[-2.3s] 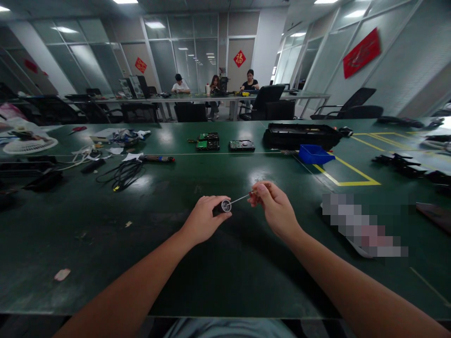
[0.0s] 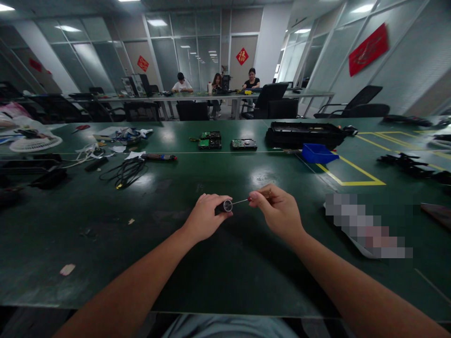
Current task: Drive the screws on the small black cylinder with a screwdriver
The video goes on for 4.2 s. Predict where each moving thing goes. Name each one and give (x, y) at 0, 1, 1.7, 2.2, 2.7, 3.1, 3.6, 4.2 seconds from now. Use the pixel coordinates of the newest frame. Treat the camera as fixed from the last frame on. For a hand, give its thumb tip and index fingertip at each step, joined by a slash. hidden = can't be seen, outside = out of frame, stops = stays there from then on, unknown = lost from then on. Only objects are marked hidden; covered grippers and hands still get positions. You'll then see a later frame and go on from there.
right hand: (250, 193)/(251, 198) (257, 182)/(252, 191) (255, 186)/(251, 190) (254, 191)/(251, 196) (259, 181)/(253, 190) (258, 182)/(252, 189) (254, 188)/(250, 193) (250, 194)/(246, 195)

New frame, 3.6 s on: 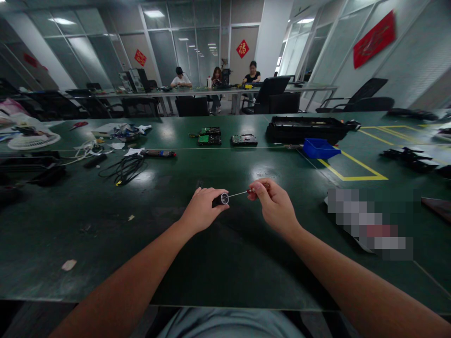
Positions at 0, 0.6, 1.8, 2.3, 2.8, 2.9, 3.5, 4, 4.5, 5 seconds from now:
right hand: (254, 183)/(249, 189) (250, 190)/(246, 190) (256, 177)/(255, 187) (253, 181)/(249, 187) (260, 181)/(255, 186) (259, 182)/(254, 186) (254, 184)/(251, 187) (254, 185)/(250, 188) (252, 187)/(249, 190) (259, 175)/(254, 183)

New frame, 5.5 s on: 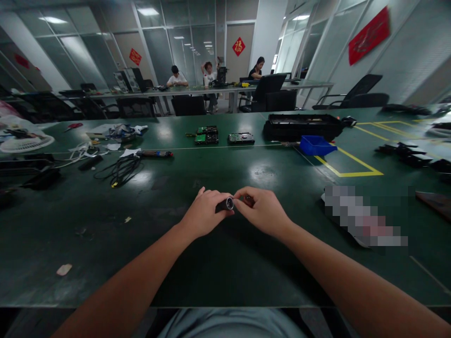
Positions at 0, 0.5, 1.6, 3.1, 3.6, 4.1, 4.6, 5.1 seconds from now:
thin screwdriver with red handle: (245, 198) (241, 205) (239, 204) (241, 206) (240, 210) (244, 205) (266, 190) (249, 196)
left hand: (232, 212)/(234, 200) (228, 214)/(234, 205) (227, 209)/(230, 203) (225, 210)/(232, 206) (227, 215)/(231, 215) (228, 216)/(230, 214) (227, 209)/(228, 205) (229, 209)/(229, 204)
right hand: (236, 201)/(234, 202) (232, 209)/(230, 212) (229, 210)/(225, 202) (231, 207)/(227, 210) (233, 215)/(232, 220) (237, 205)/(235, 207) (266, 173)/(253, 176) (259, 174)/(250, 190)

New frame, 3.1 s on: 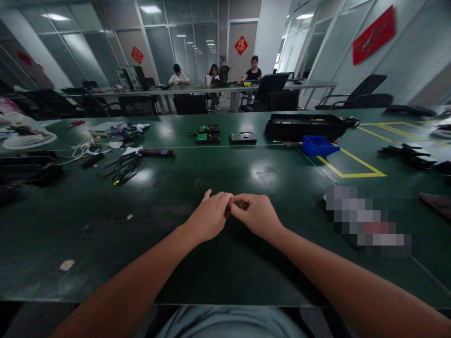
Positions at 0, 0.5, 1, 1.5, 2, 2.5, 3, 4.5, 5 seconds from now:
small black cylinder with silver rim: (228, 207) (229, 212) (229, 209) (224, 202) stops
thin screwdriver with red handle: (242, 205) (242, 209) (246, 204) (268, 189) (251, 195) (250, 193) (248, 195) (248, 191) (245, 196)
left hand: (226, 209)/(234, 205) (228, 213)/(233, 214) (229, 215)/(232, 213) (229, 208)/(229, 203) (230, 208)/(230, 203) (231, 207)/(231, 203) (229, 206)/(229, 202) stops
right hand: (233, 206)/(229, 209) (235, 213)/(234, 219) (239, 204)/(236, 206) (269, 172)/(255, 175) (262, 174)/(252, 189) (259, 177)/(249, 190) (252, 183)/(247, 189) (249, 185)/(251, 190) (244, 195)/(246, 197)

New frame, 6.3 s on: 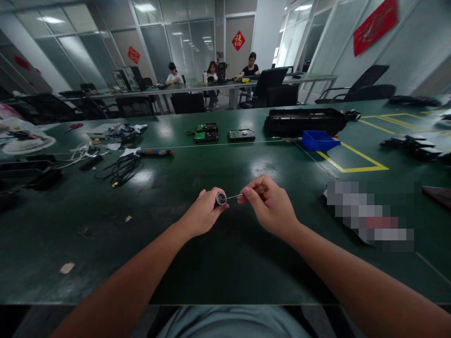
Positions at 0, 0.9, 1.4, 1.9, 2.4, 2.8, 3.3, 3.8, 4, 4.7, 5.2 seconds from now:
thin screwdriver with red handle: (242, 194) (243, 197) (244, 195) (246, 194) (247, 186) (247, 186) (244, 191) (242, 193) (238, 193) (244, 196) (244, 194)
right hand: (244, 189)/(247, 192) (243, 194)/(244, 198) (248, 193)/(246, 188) (250, 188)/(249, 183) (256, 172)/(252, 182) (257, 174)/(253, 181) (247, 183)/(247, 187) (243, 188)/(243, 194) (244, 191)/(237, 190) (246, 184)/(240, 190) (248, 183)/(239, 184)

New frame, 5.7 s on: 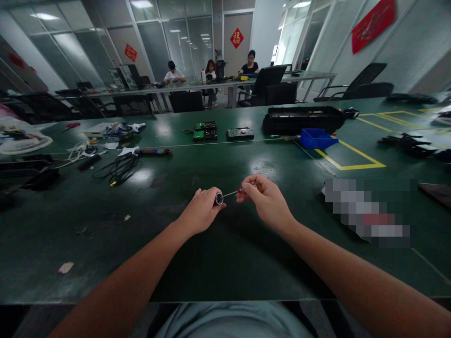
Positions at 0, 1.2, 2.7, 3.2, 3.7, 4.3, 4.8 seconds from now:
right hand: (242, 183)/(242, 187) (244, 179)/(240, 189) (251, 171)/(250, 180) (242, 180)/(241, 185) (242, 184)/(241, 190) (250, 171)/(246, 181) (244, 176)/(243, 182)

